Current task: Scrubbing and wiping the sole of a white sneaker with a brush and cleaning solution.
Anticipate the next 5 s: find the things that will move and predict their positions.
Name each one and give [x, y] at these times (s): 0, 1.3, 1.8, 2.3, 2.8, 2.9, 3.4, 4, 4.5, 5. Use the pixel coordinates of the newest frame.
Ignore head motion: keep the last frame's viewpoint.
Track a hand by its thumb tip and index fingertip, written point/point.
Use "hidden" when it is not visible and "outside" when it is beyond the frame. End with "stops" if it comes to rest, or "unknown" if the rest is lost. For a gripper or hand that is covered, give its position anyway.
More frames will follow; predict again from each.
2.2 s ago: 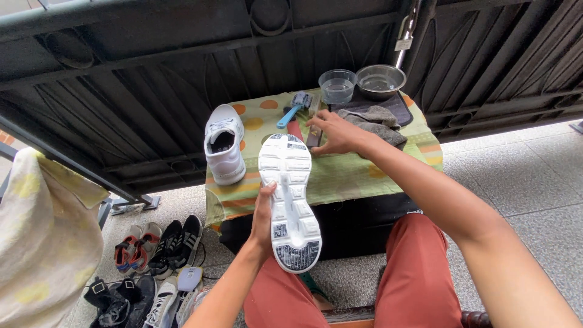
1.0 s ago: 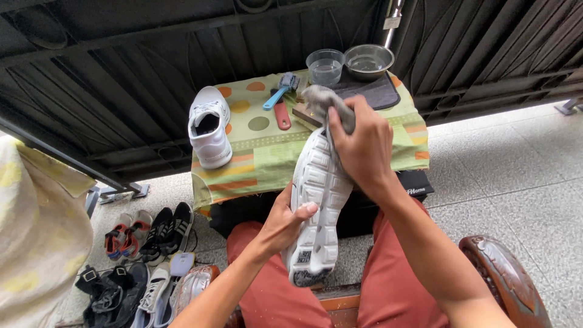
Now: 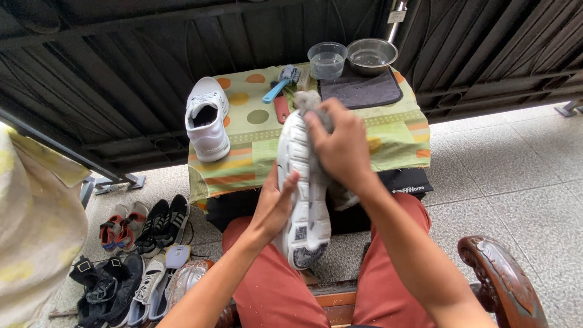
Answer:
white sneaker: [302, 191] [304, 193] [264, 167] [262, 165] [294, 188] [299, 186] [272, 173] [270, 171] [271, 167] [262, 165]
gray cloth: [321, 132] [306, 126] [304, 205] [283, 177] [318, 176] [316, 168] [307, 204] [301, 194] [318, 219] [339, 225]
left hand: [298, 169]/[299, 153] [296, 176]/[297, 167] [247, 152]/[249, 133] [255, 167]/[244, 150] [270, 171]/[287, 156] [282, 165]/[294, 153] [254, 157]/[259, 145] [255, 160]/[259, 151] [254, 158]/[250, 138] [252, 163]/[241, 137]
right hand: [305, 115]/[314, 115] [318, 100]/[326, 108] [292, 237]/[303, 222] [272, 201]/[278, 187] [313, 167]/[319, 155] [304, 152]/[308, 143] [303, 223]/[301, 199] [291, 192]/[290, 185] [308, 216]/[301, 207] [330, 202]/[322, 196]

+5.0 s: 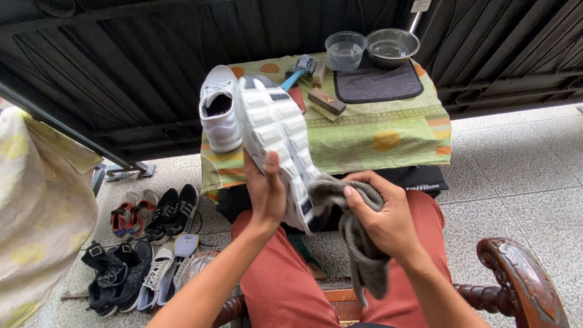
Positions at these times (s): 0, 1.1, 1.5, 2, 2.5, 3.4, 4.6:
white sneaker: [279, 153] [282, 156] [292, 155] [261, 151] [274, 149] [277, 154] [291, 152]
gray cloth: [355, 219] [315, 176] [348, 221] [393, 73] [377, 97] stops
blue-handled scrub brush: [299, 72] [299, 72] [299, 72] [299, 72] [299, 72] [377, 18] [383, 19]
left hand: [270, 151]/[256, 123] [271, 155]/[269, 130] [274, 149]/[270, 119] [229, 143]/[248, 124] [254, 126]/[249, 112] [251, 137]/[266, 125] [271, 137]/[283, 128]
right hand: [348, 194]/[340, 188] [309, 186]/[293, 164] [336, 231]/[312, 219] outside/[402, 14] [275, 64]/[287, 60] [384, 40]/[387, 36] [392, 59]/[388, 27]

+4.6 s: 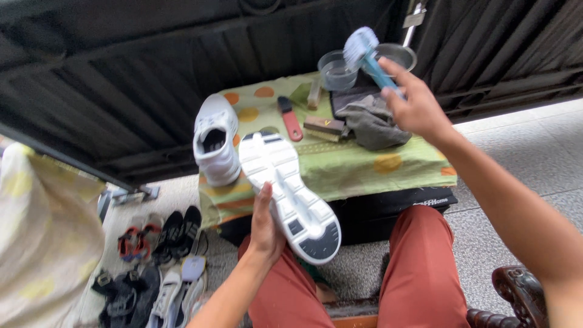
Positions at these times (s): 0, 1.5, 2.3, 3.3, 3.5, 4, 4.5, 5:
white sneaker: [288, 195] [279, 216] [269, 210] [270, 211] [283, 219] [270, 211] [290, 223] [248, 208]
blue-handled scrub brush: [372, 62] [295, 235] [304, 244] [298, 253] [293, 237] [294, 237] [293, 223] [290, 246]
left hand: [266, 184]/[280, 167] [242, 206]/[262, 181] [226, 200]/[251, 174] [226, 204]/[247, 171] [243, 202]/[273, 172] [226, 206]/[258, 170] [252, 200]/[286, 180] [204, 202]/[225, 165]
right hand: [385, 91]/[379, 60] [355, 263]/[327, 232] [374, 281]/[336, 244] [352, 283]/[325, 247] [345, 270]/[320, 235] [362, 274]/[323, 237] [367, 249]/[325, 222] [369, 266]/[324, 243]

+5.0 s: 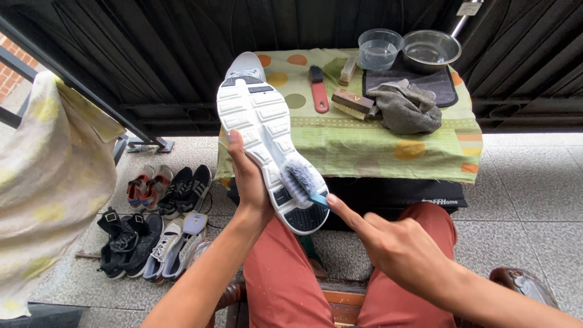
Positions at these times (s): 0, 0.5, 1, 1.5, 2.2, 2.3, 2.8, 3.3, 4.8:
white sneaker: [270, 153] [306, 168] [301, 162] [324, 174] [303, 158] [302, 160] [311, 160] [303, 162] [299, 154]
blue-handled scrub brush: [308, 190] [313, 161] [317, 174] [333, 142] [319, 169] [320, 164] [327, 153] [322, 154] [320, 155]
left hand: [231, 134]/[253, 108] [269, 144]/[301, 129] [268, 137]/[295, 123] [295, 141]/[333, 132] [272, 129]/[301, 118] [271, 132]/[298, 118] [285, 120]/[321, 118] [273, 130]/[303, 119] [276, 120]/[288, 117]
right hand: [373, 234]/[335, 202] [356, 212]/[332, 172] [363, 226]/[338, 188] [364, 197]/[353, 155] [352, 217]/[333, 180] [350, 210]/[335, 174] [356, 201]/[338, 169] [352, 198]/[337, 162] [366, 200]/[341, 165]

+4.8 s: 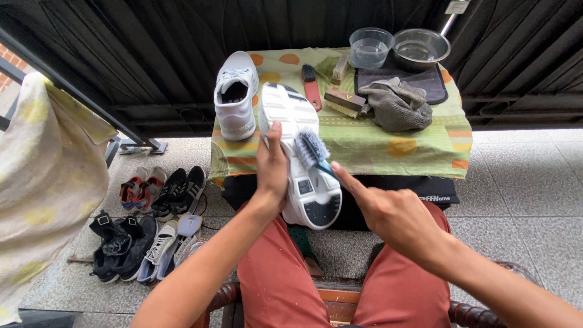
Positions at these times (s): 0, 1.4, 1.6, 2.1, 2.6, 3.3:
blue-handled scrub brush: [318, 158] [323, 173] [331, 168] [343, 196] [340, 200] [333, 195]
left hand: [274, 124]/[286, 121] [268, 120]/[287, 113] [280, 126]/[295, 121] [278, 124]/[293, 122] [272, 129]/[292, 120] [275, 138]/[300, 126]
right hand: [365, 201]/[339, 166] [368, 218]/[343, 184] [378, 209]/[353, 176] [390, 242]/[366, 208] [390, 251]/[363, 216] [374, 244]/[354, 209]

